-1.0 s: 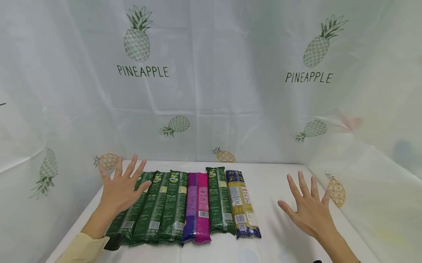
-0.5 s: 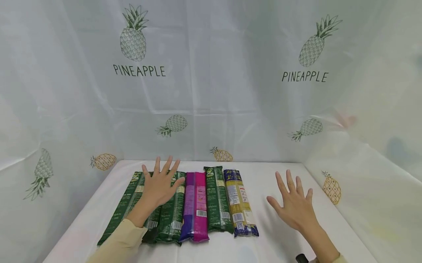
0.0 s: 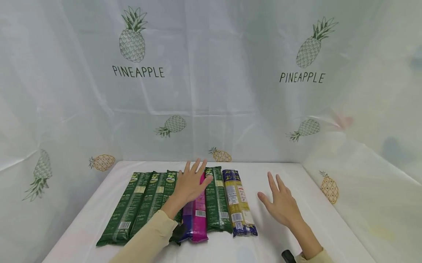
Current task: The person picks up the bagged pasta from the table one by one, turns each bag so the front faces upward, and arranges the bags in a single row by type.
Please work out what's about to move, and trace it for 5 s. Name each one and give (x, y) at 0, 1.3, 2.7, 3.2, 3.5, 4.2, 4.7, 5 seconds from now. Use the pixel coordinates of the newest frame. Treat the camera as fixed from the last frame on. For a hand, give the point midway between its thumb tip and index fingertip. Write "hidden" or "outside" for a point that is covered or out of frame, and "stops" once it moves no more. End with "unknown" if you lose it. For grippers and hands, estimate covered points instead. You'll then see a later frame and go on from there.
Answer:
yellow and blue spaghetti bag: (237, 202) (237, 202) (240, 200) (238, 195) (231, 194) (221, 195) stops
left hand: (210, 170) (228, 174) (235, 180) (233, 173) (224, 170) (215, 168) (215, 169) (218, 169)
right hand: (267, 186) (249, 206) (246, 210) (243, 204) (236, 203) (230, 203) stops

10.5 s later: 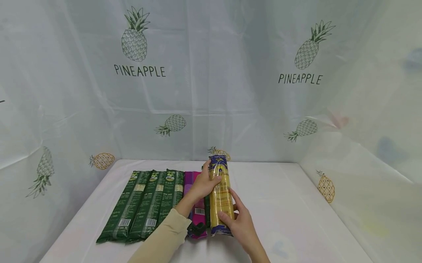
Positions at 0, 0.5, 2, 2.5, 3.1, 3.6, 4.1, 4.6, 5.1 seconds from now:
yellow and blue spaghetti bag: (221, 194) (219, 195) (260, 196) (270, 198) (275, 201) stops
left hand: (216, 168) (213, 169) (252, 178) (262, 184) (269, 188) stops
right hand: (224, 202) (228, 202) (271, 206) (281, 208) (287, 210) stops

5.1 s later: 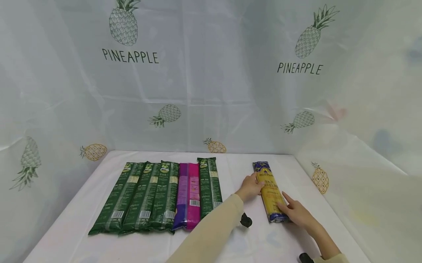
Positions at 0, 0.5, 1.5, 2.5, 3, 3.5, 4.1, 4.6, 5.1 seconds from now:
pink and purple spaghetti bag: (188, 196) (188, 196) (188, 196) (188, 196) (188, 196) (188, 195) (188, 193) (201, 183) (207, 187)
left hand: (263, 179) (261, 184) (183, 165) (184, 172) (186, 173) (188, 174) (189, 168) (196, 155) (203, 159)
right hand: (284, 201) (282, 210) (215, 209) (192, 209) (192, 211) (192, 211) (192, 211) (214, 192) (215, 194)

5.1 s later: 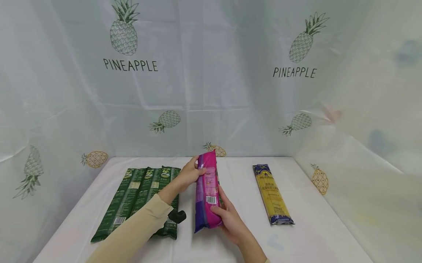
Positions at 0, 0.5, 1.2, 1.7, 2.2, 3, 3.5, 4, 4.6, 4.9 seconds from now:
left hand: (203, 163) (207, 165) (214, 170) (210, 168) (207, 167) (211, 169) (214, 171) (211, 170) stops

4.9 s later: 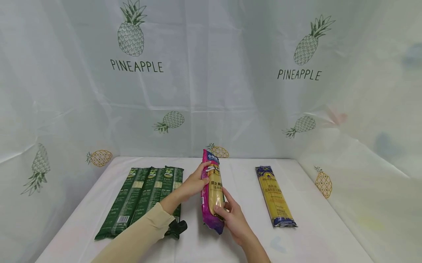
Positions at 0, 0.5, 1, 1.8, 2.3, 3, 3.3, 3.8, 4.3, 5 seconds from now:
pink and purple spaghetti bag: (212, 191) (213, 191) (212, 192) (210, 193) (211, 195) (213, 194) (214, 193) (217, 199) (232, 199) (252, 198)
left hand: (211, 172) (213, 171) (212, 174) (208, 173) (208, 174) (205, 172) (205, 169) (207, 175) (222, 176) (242, 180)
right hand: (219, 198) (220, 199) (218, 200) (217, 196) (220, 202) (220, 202) (221, 202) (224, 207) (241, 207) (262, 205)

